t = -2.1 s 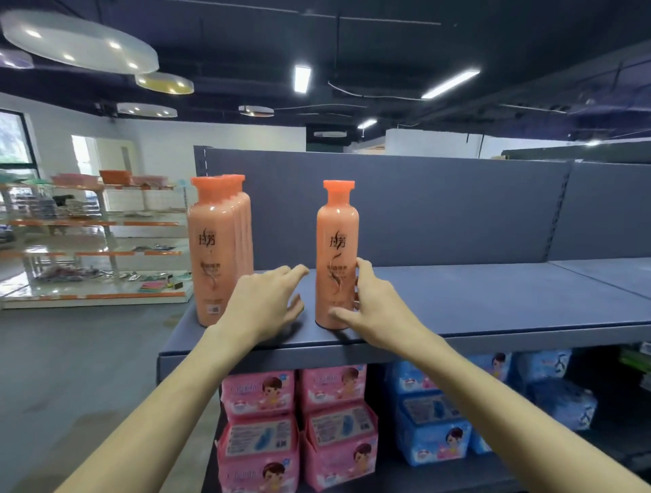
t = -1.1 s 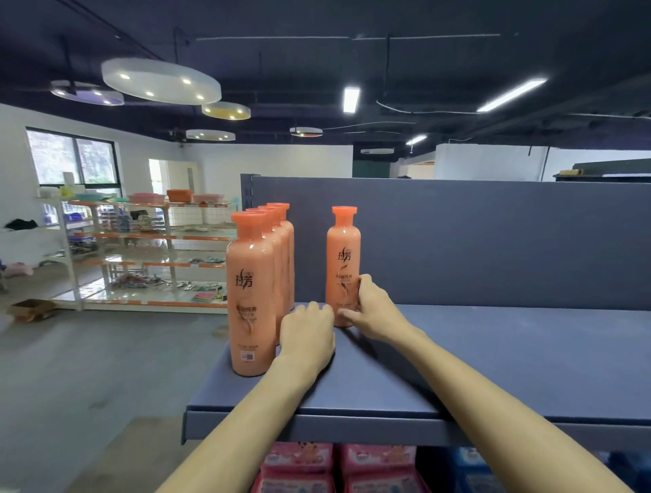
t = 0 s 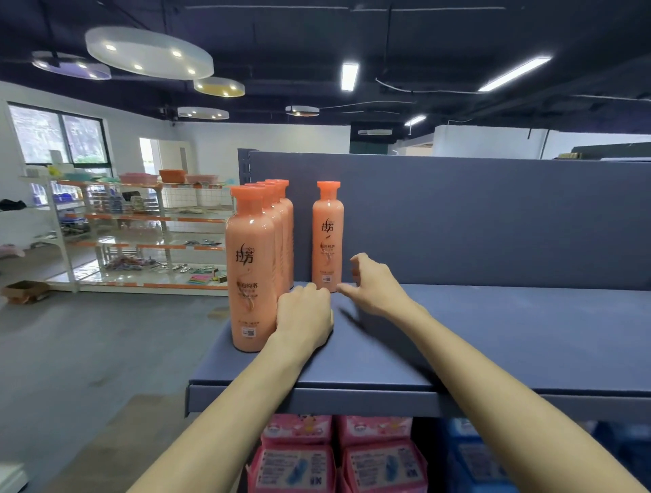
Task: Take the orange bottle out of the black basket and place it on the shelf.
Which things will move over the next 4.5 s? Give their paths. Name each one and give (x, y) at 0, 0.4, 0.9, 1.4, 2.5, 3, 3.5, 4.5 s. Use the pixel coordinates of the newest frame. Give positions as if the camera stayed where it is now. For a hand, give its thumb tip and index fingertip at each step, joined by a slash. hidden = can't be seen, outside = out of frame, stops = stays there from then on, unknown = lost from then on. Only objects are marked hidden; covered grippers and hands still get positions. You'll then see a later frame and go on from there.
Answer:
orange bottle: hidden hidden outside outside outside outside outside (474, 379)
left hand: (325, 299)/(320, 294) (334, 316)/(328, 309) (365, 450)/(354, 434) outside outside outside outside (405, 330)/(387, 322)
right hand: (338, 286)/(354, 263) (375, 330)/(380, 300) (396, 438)/(396, 406) outside outside outside outside (443, 298)/(462, 284)

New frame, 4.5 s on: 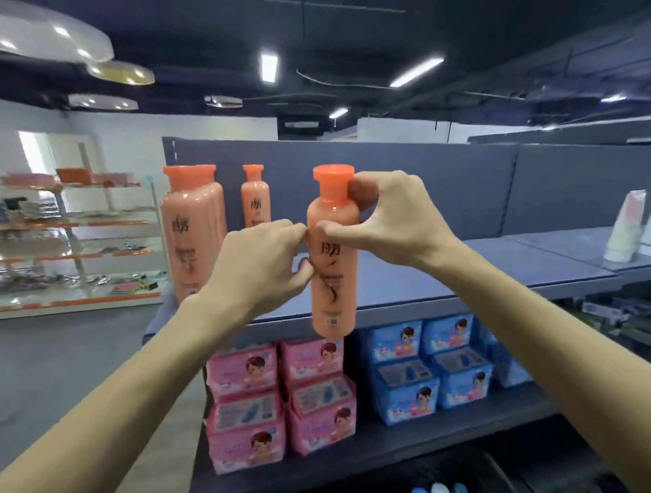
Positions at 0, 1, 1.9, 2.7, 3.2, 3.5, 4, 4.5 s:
orange bottle: (334, 252) (310, 235) (266, 220) (258, 216) (258, 217) (257, 225) stops
left hand: (310, 255)/(298, 252) (278, 281)/(270, 269) (266, 277)/(262, 274) (266, 270)/(261, 264) (264, 271)/(261, 266) (264, 272)/(258, 273) (309, 288)/(303, 276) (362, 411)/(358, 401)
right hand: (326, 223)/(339, 216) (305, 284)/(319, 230) (265, 261)/(278, 216) (255, 258)/(269, 216) (257, 258)/(272, 234) (274, 261)/(290, 238) (334, 299)/(342, 260) (392, 422)/(394, 382)

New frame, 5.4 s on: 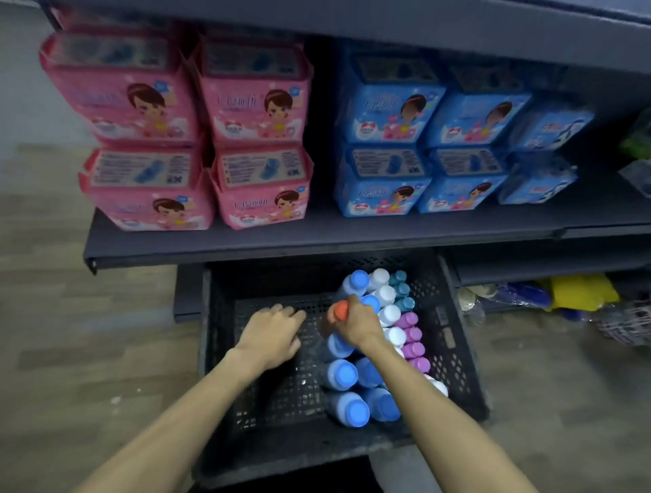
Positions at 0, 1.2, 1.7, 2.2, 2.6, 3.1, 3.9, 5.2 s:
orange bottle: (335, 317) (314, 282) (276, 234) hidden hidden hidden outside outside
left hand: (293, 338)/(293, 326) (285, 288)/(288, 265) (255, 232)/(245, 216) outside unknown
right hand: (337, 320)/(350, 304) (311, 291)/(336, 243) (281, 231)/(314, 166) unknown

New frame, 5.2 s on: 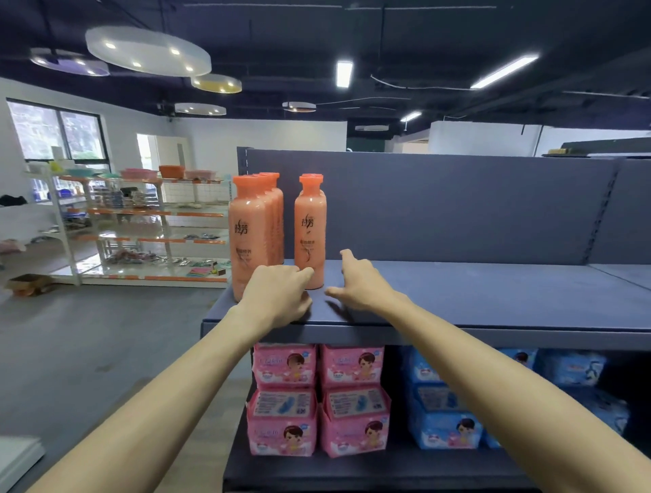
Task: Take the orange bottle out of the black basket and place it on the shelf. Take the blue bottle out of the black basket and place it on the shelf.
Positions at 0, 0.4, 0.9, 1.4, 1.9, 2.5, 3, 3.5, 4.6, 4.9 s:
blue bottle: outside outside outside outside outside outside (445, 446) (449, 323) (411, 247) (417, 250)
left hand: (310, 288)/(301, 281) (376, 295)/(368, 286) (418, 479)/(410, 464) outside outside outside (385, 448)/(379, 430) (389, 320)/(385, 307) (358, 271)/(356, 257) (343, 280)/(340, 268)
right hand: (326, 290)/(342, 266) (404, 304)/(407, 279) (462, 470)/(461, 447) outside outside outside (444, 402)/(437, 375) (456, 257)/(447, 245) (413, 189)/(403, 176) (406, 251)/(439, 197)

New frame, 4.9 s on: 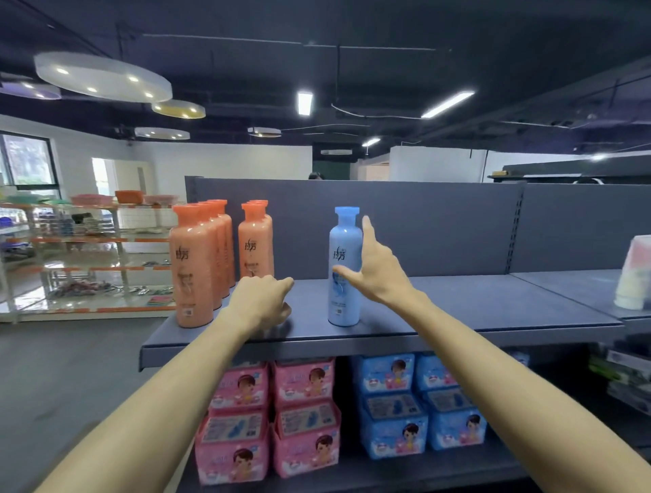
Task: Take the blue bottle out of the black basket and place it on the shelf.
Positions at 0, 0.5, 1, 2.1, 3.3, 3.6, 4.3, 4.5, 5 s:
blue bottle: (345, 267) (336, 264) (315, 255) (300, 242) stops
left hand: (282, 299)/(280, 287) (285, 303)/(279, 295) (283, 299)/(282, 298) (294, 288)/(294, 282) (312, 334)/(308, 329) (346, 409)/(343, 397) outside outside outside
right hand: (336, 269)/(363, 220) (324, 292)/(350, 280) (309, 285)/(327, 275) (297, 270)/(310, 262) (340, 315)/(341, 303) (381, 398)/(380, 383) outside outside outside

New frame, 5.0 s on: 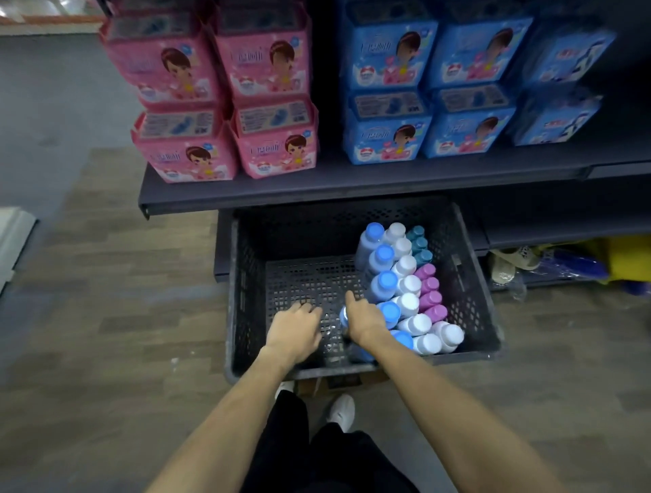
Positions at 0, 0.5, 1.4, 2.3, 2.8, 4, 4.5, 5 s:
blue bottle: (346, 318) (341, 294) (386, 112) hidden outside outside outside outside
left hand: (320, 326)/(317, 310) (307, 306)/(302, 293) (297, 128)/(296, 106) outside outside outside outside outside
right hand: (359, 323)/(353, 297) (356, 300)/(356, 278) (367, 95)/(408, 51) unknown

